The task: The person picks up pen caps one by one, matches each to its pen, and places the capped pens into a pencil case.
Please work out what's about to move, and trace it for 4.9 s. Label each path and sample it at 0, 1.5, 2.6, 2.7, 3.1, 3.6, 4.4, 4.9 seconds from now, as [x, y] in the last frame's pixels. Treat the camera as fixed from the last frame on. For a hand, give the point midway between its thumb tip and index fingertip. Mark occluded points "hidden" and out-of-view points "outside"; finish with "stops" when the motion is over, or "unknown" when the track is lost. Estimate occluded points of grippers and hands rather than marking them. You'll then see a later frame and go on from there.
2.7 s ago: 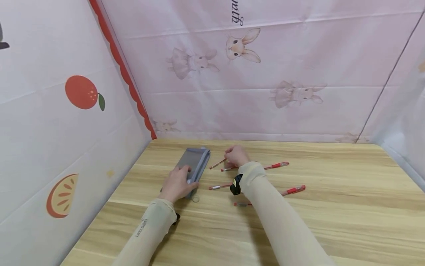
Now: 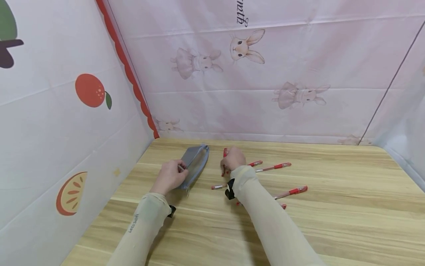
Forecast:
red gel pen: [224, 163] [204, 159] hidden hidden hidden hidden hidden hidden
right hand: [221, 164] [203, 152] [201, 154] [201, 155] [203, 154] [216, 152] [242, 155] [246, 159]

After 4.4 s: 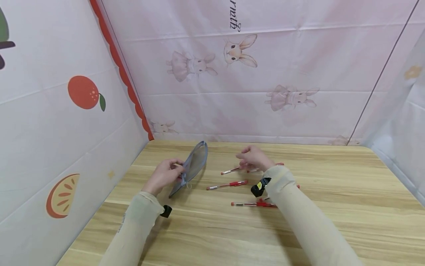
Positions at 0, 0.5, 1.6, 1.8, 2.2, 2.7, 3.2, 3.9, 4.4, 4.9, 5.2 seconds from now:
red gel pen: [238, 168] [239, 168] [233, 164] [232, 163] [231, 164] [229, 163] [229, 166] [228, 165] [220, 161] [214, 160] [210, 159]
right hand: [236, 156] [240, 159] [234, 155] [233, 156] [229, 160] [227, 160] [225, 164] [225, 157] [218, 155] [211, 153] [207, 152]

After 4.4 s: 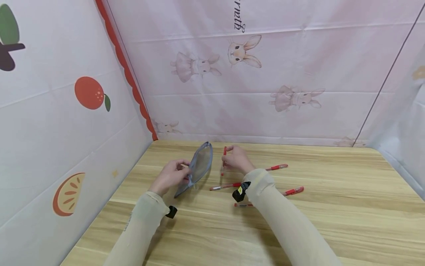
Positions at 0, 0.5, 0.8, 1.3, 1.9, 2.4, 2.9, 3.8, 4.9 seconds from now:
red gel pen: [224, 161] [217, 160] [214, 159] [207, 163] hidden hidden hidden hidden hidden
right hand: [221, 155] [214, 153] [210, 152] [204, 154] [202, 155] [206, 155] [215, 152] [232, 152] [260, 157]

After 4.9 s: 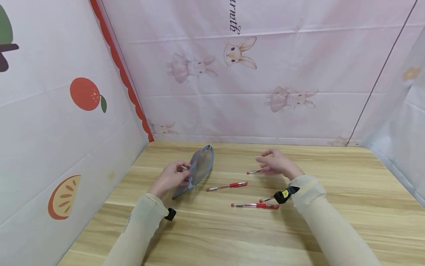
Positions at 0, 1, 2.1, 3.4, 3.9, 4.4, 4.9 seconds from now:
red gel pen: [264, 170] [265, 170] [265, 170] [261, 169] [259, 171] [259, 170] [252, 166]
right hand: [256, 157] [269, 161] [266, 160] [257, 166] [256, 165] [256, 164] [250, 157]

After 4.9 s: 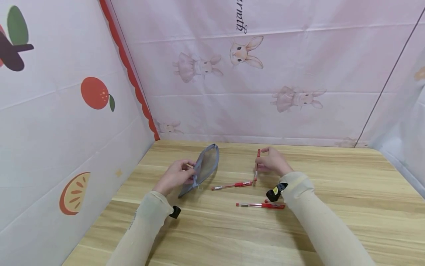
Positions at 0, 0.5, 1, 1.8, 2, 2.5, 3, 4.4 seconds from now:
red gel pen: [257, 166] [246, 161] [237, 157] [223, 157] [220, 159] [211, 164] [202, 168] [202, 168]
right hand: [255, 157] [245, 152] [237, 148] [225, 148] [222, 149] [213, 154] [209, 155] [220, 157]

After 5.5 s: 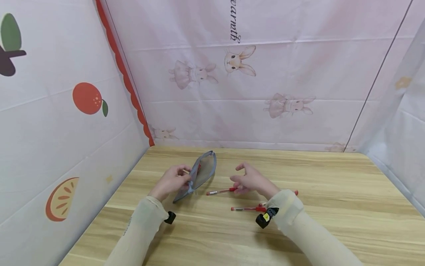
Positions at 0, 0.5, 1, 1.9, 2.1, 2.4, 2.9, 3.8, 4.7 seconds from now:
red gel pen: [226, 191] [227, 191] [226, 192] [227, 194] [227, 193] [227, 189] [227, 186] [230, 181] [226, 172]
right hand: [230, 173] [233, 176] [234, 176] [226, 182] [225, 182] [225, 180] [224, 179] [227, 174] [225, 164]

